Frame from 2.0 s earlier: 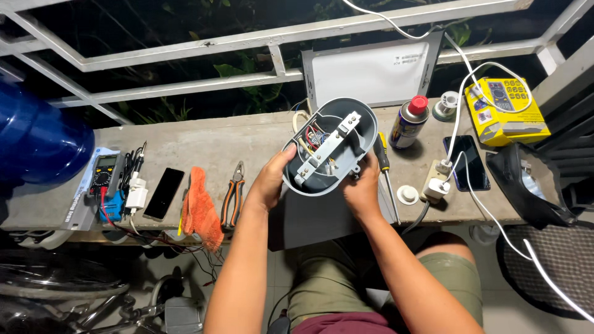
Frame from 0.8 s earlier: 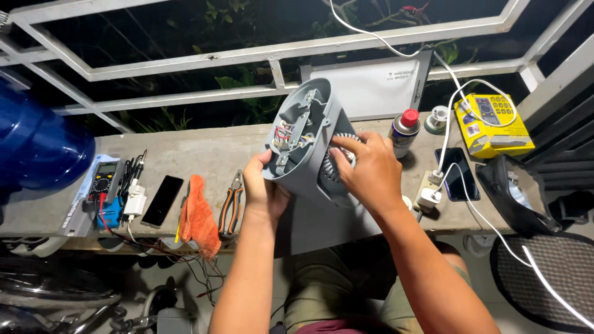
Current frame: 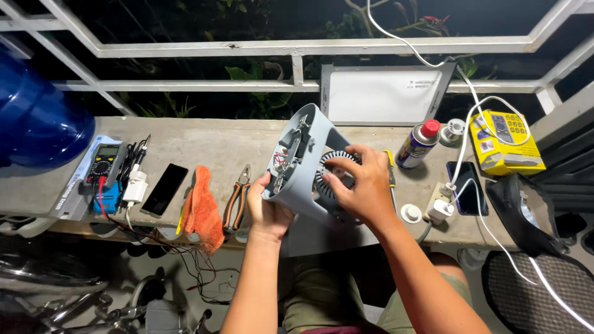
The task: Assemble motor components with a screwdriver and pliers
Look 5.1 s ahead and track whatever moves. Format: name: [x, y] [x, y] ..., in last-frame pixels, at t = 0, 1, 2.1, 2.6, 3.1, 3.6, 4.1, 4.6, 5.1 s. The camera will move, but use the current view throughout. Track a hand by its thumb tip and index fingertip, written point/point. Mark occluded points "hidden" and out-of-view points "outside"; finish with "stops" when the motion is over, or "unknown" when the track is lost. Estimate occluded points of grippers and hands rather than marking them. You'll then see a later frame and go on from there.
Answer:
gray plastic fan housing: [306, 165] [307, 164] [320, 154] [319, 150] [322, 149] [317, 152] [310, 155] [312, 157] [314, 160]
round vented fan motor: [336, 176] [338, 174] [351, 170] [348, 166] [355, 165] [351, 171] [344, 179] [348, 184] [349, 188]
left hand: [267, 166]/[293, 162] [270, 169]/[288, 164] [285, 154]/[304, 147] [283, 144]/[302, 138] [289, 144]/[306, 139] [285, 149]/[301, 141] [276, 151]/[294, 137] [280, 159]/[297, 148] [281, 160]/[297, 152]
right hand: [328, 175]/[329, 162] [334, 169]/[337, 159] [344, 160]/[345, 152] [346, 155]/[347, 149] [346, 162]/[346, 145] [343, 160]/[341, 149] [336, 167]/[336, 156] [340, 175]/[340, 162] [340, 180]/[345, 168]

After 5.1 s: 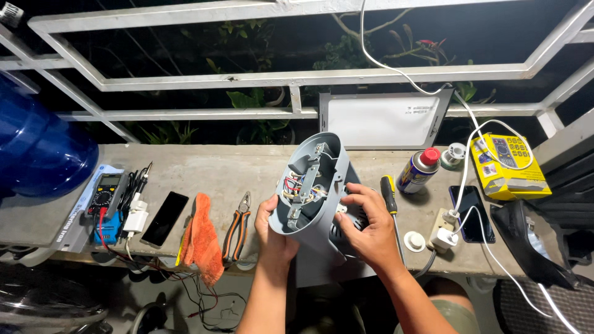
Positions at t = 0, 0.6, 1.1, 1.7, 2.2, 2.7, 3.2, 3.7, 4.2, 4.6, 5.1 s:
gray plastic fan housing: [312, 193] [315, 191] [318, 190] [327, 184] [327, 184] [325, 183] [327, 180] [355, 172] stops
round vented fan motor: [347, 223] [349, 222] [352, 220] [362, 212] [360, 211] [359, 210] [361, 205] [367, 203] [365, 205] [360, 209] [361, 212]
left hand: [278, 194]/[294, 184] [276, 192]/[295, 185] [279, 184]/[300, 180] [290, 176]/[309, 168] [290, 176]/[309, 166] [281, 175]/[307, 167] [356, 204]/[293, 180] [358, 209]/[329, 193] [362, 209]/[355, 189] [369, 210]/[356, 191] [363, 208]/[354, 192]
right hand: [338, 215]/[343, 202] [340, 211]/[344, 201] [342, 212]/[347, 201] [352, 205]/[359, 192] [351, 203]/[355, 189] [349, 201]/[355, 189] [349, 200]/[354, 188] [361, 193]/[371, 190] [367, 195]/[367, 191] [367, 185]/[369, 192] [358, 181]/[359, 179]

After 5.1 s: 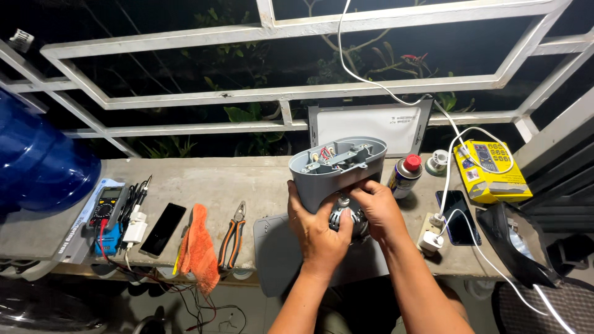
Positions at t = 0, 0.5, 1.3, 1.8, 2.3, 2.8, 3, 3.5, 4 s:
gray plastic fan housing: [337, 180] [344, 177] [353, 176] [358, 175] [361, 174] [351, 175] [347, 176] [343, 176] [348, 178]
round vented fan motor: [347, 217] [349, 210] [354, 208] [356, 206] [359, 207] [347, 207] [344, 207] [341, 209] [349, 213]
left hand: [347, 212]/[338, 197] [361, 214]/[340, 206] [369, 220]/[350, 201] [370, 222]/[352, 203] [370, 220]/[355, 202] [358, 221]/[343, 197] [354, 221]/[336, 199] [351, 222]/[335, 200] [358, 232]/[344, 207]
right hand: [344, 188]/[346, 186] [348, 186]/[351, 184] [360, 188]/[357, 185] [364, 189]/[358, 184] [364, 187]/[360, 185] [353, 187]/[347, 187] [350, 188]/[345, 188] [349, 188]/[346, 192] [357, 187]/[353, 194]

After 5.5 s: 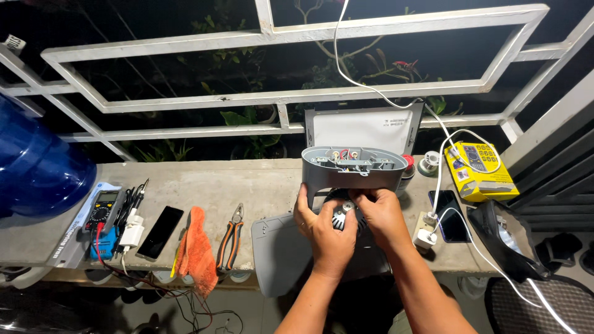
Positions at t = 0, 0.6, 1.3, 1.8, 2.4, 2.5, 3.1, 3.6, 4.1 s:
left hand: [352, 213]/[341, 205] [356, 216]/[338, 201] [362, 220]/[340, 198] [359, 216]/[338, 197] [359, 219]/[337, 196] [360, 219]/[337, 196] [360, 220]/[339, 198] [357, 219]/[336, 200] [360, 224]/[331, 201]

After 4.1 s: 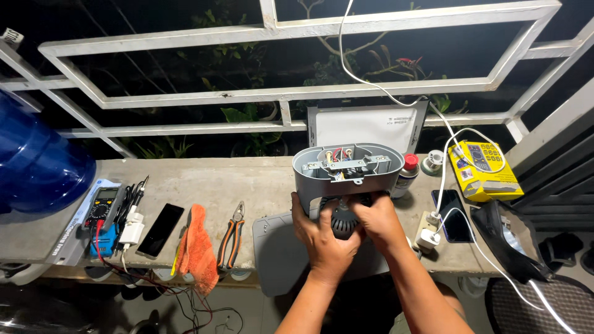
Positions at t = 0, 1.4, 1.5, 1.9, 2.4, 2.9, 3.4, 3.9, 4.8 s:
gray plastic fan housing: [347, 181] [349, 183] [351, 184] [349, 182] [343, 182] [340, 173] [343, 168] [346, 163] [354, 158]
round vented fan motor: [344, 220] [348, 221] [349, 221] [343, 204] [340, 209] [334, 202] [338, 197] [340, 190] [348, 186]
left hand: [364, 224]/[334, 201] [357, 223]/[341, 204] [358, 222]/[341, 204] [347, 211]/[323, 196] [356, 218]/[334, 198] [353, 210]/[331, 193] [355, 207]/[334, 187] [357, 204]/[337, 184] [365, 200]/[346, 180]
right hand: [347, 200]/[347, 182] [363, 218]/[360, 213] [363, 219]/[359, 214] [340, 223]/[337, 219] [264, 234]/[264, 234] [273, 217]/[270, 216] [267, 220]/[268, 223] [265, 219]/[265, 223] [253, 211]/[250, 211]

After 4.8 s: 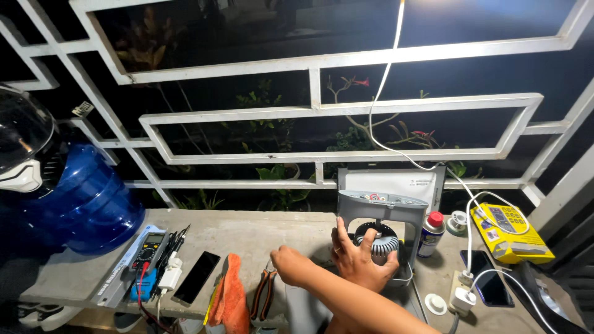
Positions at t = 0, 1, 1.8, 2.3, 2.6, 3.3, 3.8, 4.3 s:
gray plastic fan housing: [381, 215] [394, 216] stops
left hand: [392, 254]/[375, 235] [399, 258]/[387, 234] stops
right hand: [283, 265]/[279, 265] [400, 227]/[395, 225] [394, 231]/[390, 231] stops

